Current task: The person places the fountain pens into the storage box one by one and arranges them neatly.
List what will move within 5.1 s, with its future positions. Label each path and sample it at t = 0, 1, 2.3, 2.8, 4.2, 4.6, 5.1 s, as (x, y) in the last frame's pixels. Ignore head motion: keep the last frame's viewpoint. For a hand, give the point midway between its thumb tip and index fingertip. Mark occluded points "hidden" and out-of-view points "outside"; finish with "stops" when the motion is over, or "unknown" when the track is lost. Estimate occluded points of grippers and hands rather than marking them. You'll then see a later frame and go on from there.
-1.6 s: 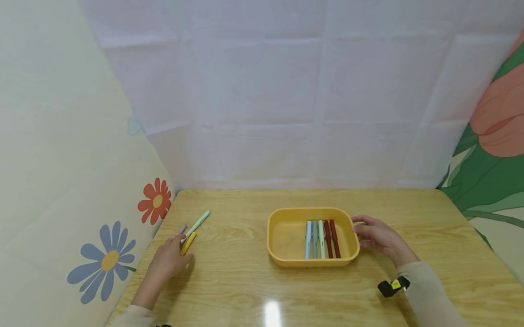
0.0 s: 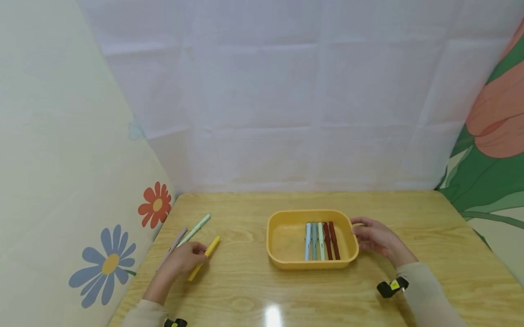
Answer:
yellow fountain pen: (205, 258) (239, 241) (262, 228) (269, 227) (288, 226) (291, 228) (295, 231)
left hand: (191, 251) (225, 233) (248, 222) (253, 222) (273, 222) (276, 224) (279, 229)

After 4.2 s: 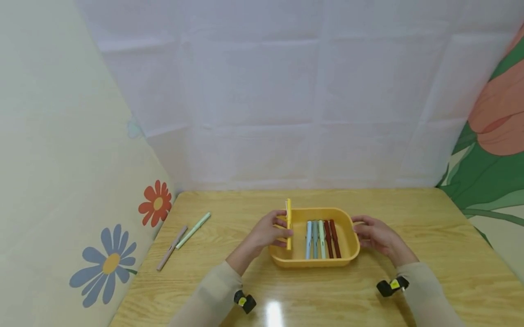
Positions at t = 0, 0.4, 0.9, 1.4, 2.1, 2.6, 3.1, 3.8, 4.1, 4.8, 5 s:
yellow fountain pen: (289, 224) (292, 227) (296, 230) (298, 232) (300, 235) (301, 239) stops
left hand: (273, 221) (277, 223) (280, 227) (284, 230) (285, 235) (285, 240) (286, 243) (280, 232) (274, 220) (243, 212) (233, 214)

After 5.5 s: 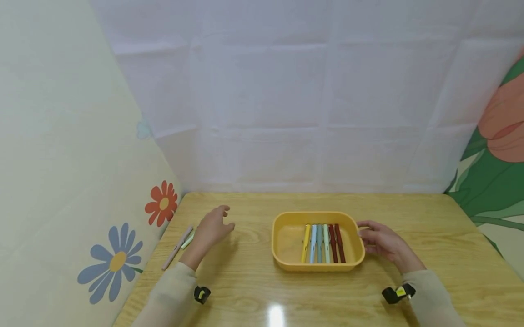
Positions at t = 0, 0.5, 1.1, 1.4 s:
mint green fountain pen: (191, 239) (191, 239) (191, 239) (201, 228)
left hand: (216, 215) (207, 215) (196, 217) (194, 218)

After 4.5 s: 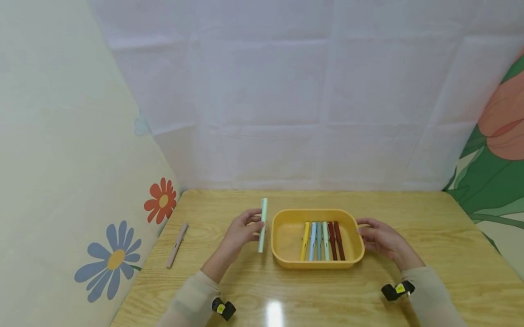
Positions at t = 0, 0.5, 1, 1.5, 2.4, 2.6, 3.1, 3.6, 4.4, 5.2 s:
mint green fountain pen: (263, 225) (275, 226) (283, 226) (288, 225) (294, 231) (296, 232) (296, 235) (296, 237) stops
left hand: (247, 216) (259, 218) (266, 218) (271, 217) (278, 223) (279, 225) (278, 228) (277, 233) (278, 234) (271, 219)

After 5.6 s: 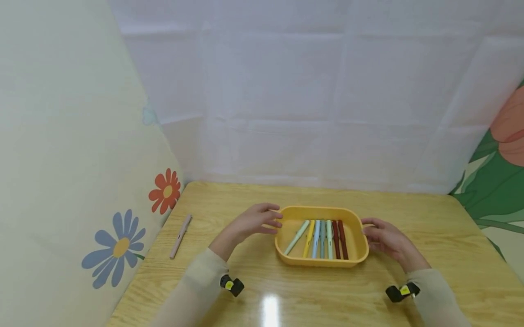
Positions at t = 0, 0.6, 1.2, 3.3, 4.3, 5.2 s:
dusty pink fountain pen: (181, 236) (181, 236) hidden (188, 237) (223, 216) (256, 214)
left hand: (262, 211) (235, 208) (207, 210) (171, 235) (208, 218) (239, 213)

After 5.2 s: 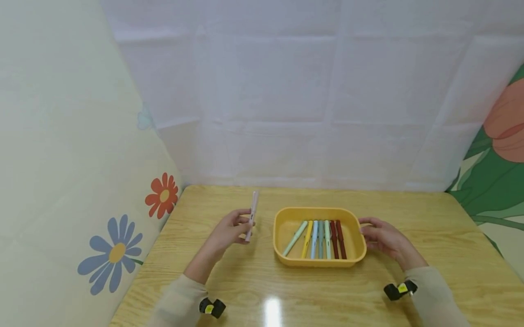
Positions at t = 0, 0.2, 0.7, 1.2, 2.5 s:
dusty pink fountain pen: (252, 216) (260, 215) (276, 216) (286, 219) (285, 234)
left hand: (236, 215) (242, 215) (258, 219) (268, 223) (270, 228)

